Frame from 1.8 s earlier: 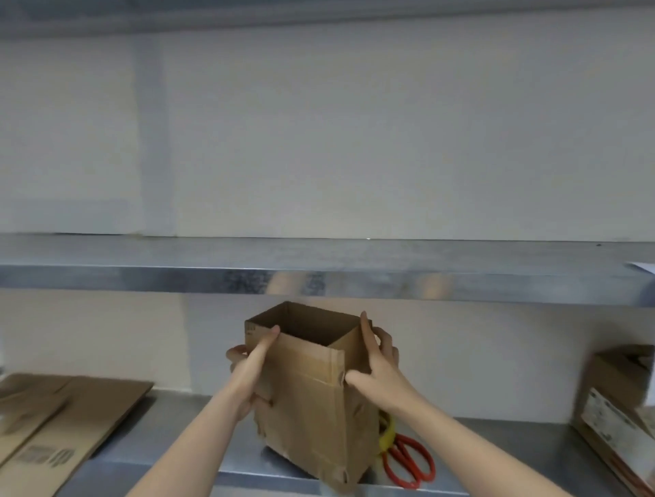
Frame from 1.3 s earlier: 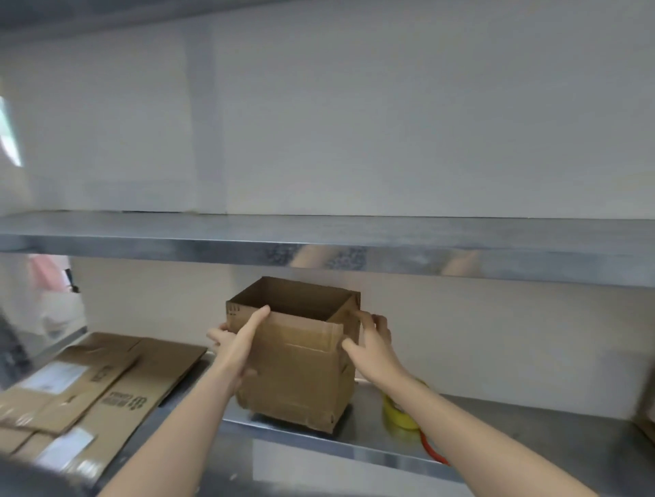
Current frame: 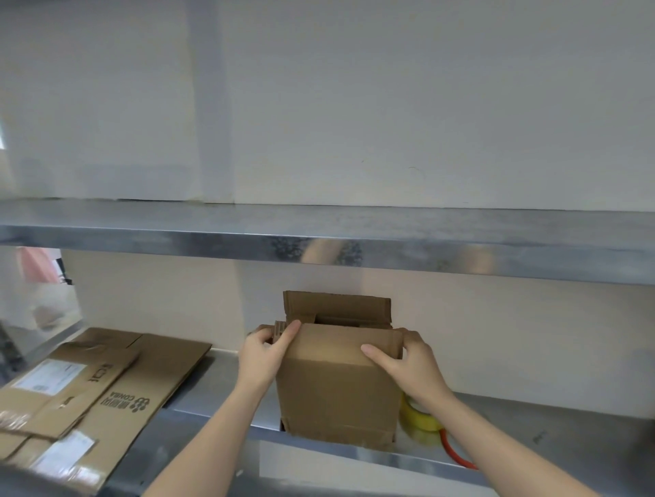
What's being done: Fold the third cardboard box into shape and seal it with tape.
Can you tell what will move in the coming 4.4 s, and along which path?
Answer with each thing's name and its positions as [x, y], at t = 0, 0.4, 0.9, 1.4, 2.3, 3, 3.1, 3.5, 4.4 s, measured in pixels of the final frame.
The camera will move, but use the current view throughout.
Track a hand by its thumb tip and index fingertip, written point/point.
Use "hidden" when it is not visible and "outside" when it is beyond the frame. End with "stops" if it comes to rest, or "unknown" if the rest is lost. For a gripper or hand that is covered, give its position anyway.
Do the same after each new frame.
small brown cardboard box: [338, 377] [339, 377] [337, 381] [340, 383] [370, 389] stops
yellow tape roll: [421, 413] [421, 413] [421, 413] [421, 413] [424, 303] [364, 318] [360, 314] [366, 298] [400, 296]
left hand: [298, 321]/[282, 350] [304, 326]/[269, 289] [299, 326]/[300, 320] [318, 334]/[302, 320] [349, 339]/[333, 327] [386, 344]/[359, 291] [379, 336]/[354, 293] [356, 294]/[345, 281] [354, 283]/[357, 288]
right hand: [362, 346]/[374, 341] [358, 348]/[394, 289] [359, 345]/[370, 325] [414, 349]/[411, 342] [413, 285]/[417, 307] [345, 307]/[349, 322] [347, 313]/[347, 323] [376, 306]/[377, 291] [404, 304]/[425, 282]

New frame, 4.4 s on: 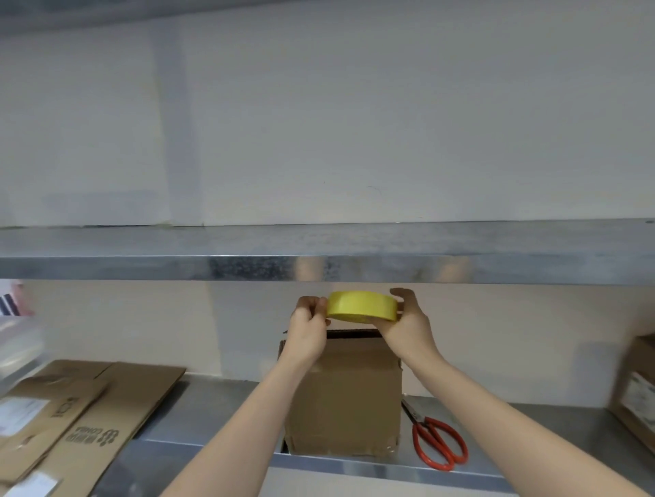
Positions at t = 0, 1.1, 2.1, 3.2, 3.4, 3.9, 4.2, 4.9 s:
yellow tape roll: [362, 306] [430, 324] [415, 315] [411, 304] [406, 306] [411, 305] [416, 305] [405, 307]
left hand: [320, 297]/[324, 301] [366, 310]/[368, 324] [361, 303]/[356, 304] [352, 309]/[353, 308] [353, 305]/[354, 305] [361, 316]/[360, 315] [325, 316]/[326, 316] [294, 325]/[294, 323]
right hand: [368, 314]/[386, 293] [423, 313]/[421, 313] [460, 304]/[415, 338] [389, 308]/[415, 289] [391, 307]/[410, 288] [398, 315]/[406, 315] [428, 310]/[430, 303] [421, 301]/[422, 305]

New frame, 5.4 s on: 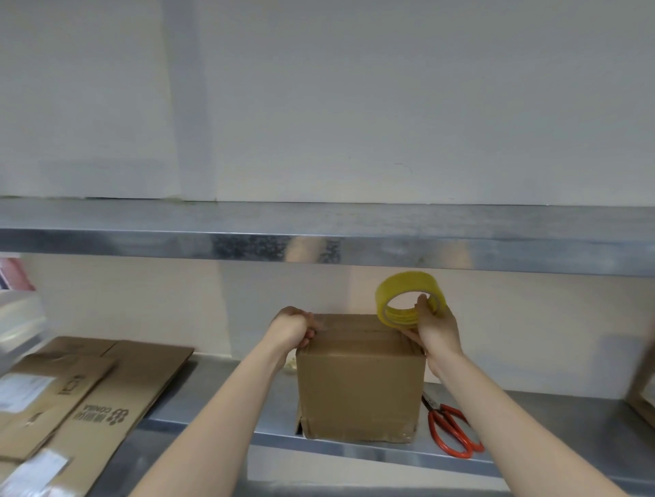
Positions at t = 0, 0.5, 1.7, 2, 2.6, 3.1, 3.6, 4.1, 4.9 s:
yellow tape roll: [410, 299] [394, 298] [392, 306] [395, 306] [466, 328] [466, 354] [468, 356] [463, 363] [453, 372]
left hand: [314, 321]/[316, 326] [299, 320]/[299, 326] [297, 343]/[306, 342] [297, 312]/[293, 311] [326, 316]/[311, 311] [326, 318]/[311, 316] [353, 319]/[325, 324] [384, 325]/[325, 314] [318, 318]/[321, 326]
right hand: [421, 296]/[416, 297] [404, 291]/[403, 298] [403, 298]/[402, 310] [405, 300]/[404, 312] [480, 325]/[479, 329] [473, 351]/[476, 359] [470, 348]/[478, 358] [460, 368]/[469, 363] [406, 328]/[390, 331]

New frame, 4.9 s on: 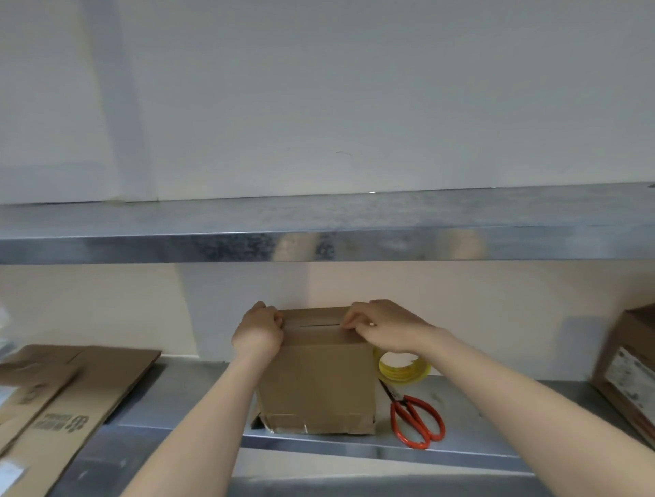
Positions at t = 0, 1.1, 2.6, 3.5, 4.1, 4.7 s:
small brown cardboard box: [315, 373] [321, 374] [297, 359] [285, 358] [275, 363] [273, 363]
yellow tape roll: [402, 365] [414, 364] [367, 386] [367, 394] [363, 396] [358, 391]
red-handled scissors: [411, 415] [411, 415] [419, 403] [372, 359] [364, 352] [359, 342]
left hand: [271, 316]/[276, 323] [399, 379]/[389, 371] [372, 355]/[300, 369] [367, 367]/[328, 366] [367, 356]/[328, 364] [362, 355]/[324, 355]
right hand: [355, 322]/[341, 325] [394, 328]/[363, 323] [411, 393]/[412, 374] [369, 367]/[374, 337] [365, 353]/[367, 336] [357, 340]/[362, 325]

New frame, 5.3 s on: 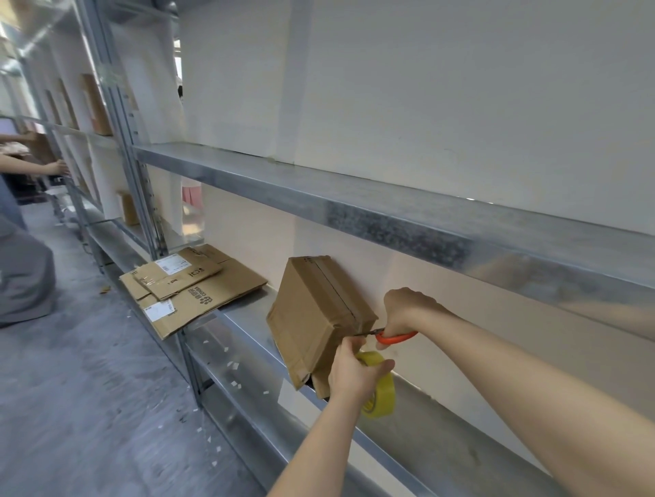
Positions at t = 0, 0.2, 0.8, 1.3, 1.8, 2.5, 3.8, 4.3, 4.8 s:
small brown cardboard box: [317, 320] [317, 320] [320, 311] [320, 311] [323, 331] [305, 314] [329, 361] [341, 360] [321, 365]
yellow tape roll: [377, 384] [376, 384] [349, 390] [353, 383] [296, 307] [266, 265] [292, 258] [298, 277] [291, 284]
red-handled scissors: [389, 335] [382, 338] [416, 382] [419, 427] stops
left hand: [394, 357]/[365, 339] [394, 359]/[365, 341] [369, 361]/[343, 350] [357, 346]/[338, 340] [309, 275]/[287, 268] [280, 239]/[267, 230] [292, 230]/[286, 224] [300, 245]/[297, 239] [295, 250]/[294, 248]
right hand: [374, 344]/[391, 318] [372, 341]/[386, 320] [414, 384]/[420, 371] [412, 362]/[411, 359] [374, 308]/[368, 315] [334, 288]/[373, 303] [384, 320]/[386, 291] [361, 364]/[379, 318] [295, 324]/[345, 313]

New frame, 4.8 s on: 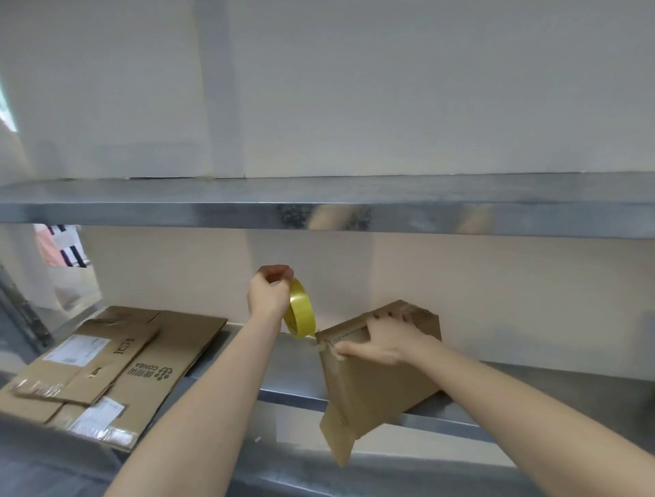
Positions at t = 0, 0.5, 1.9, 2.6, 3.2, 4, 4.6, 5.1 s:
small brown cardboard box: [379, 373] [390, 384] [503, 360] [497, 368] stops
yellow tape roll: [298, 308] [311, 285] [465, 280] [501, 274] [618, 314] [626, 326] outside outside
left hand: [289, 271]/[287, 268] [304, 249]/[303, 247] [451, 242]/[451, 240] [496, 234]/[491, 225] [629, 262]/[622, 261] [629, 269]/[629, 270] [611, 239]/[630, 245] [614, 231]/[632, 235]
right hand: [335, 346]/[361, 314] [359, 387]/[372, 326] [579, 316]/[551, 309] [585, 306]/[564, 306] [639, 271]/[619, 255] [650, 269]/[648, 272] [648, 298]/[646, 299] outside/[648, 306]

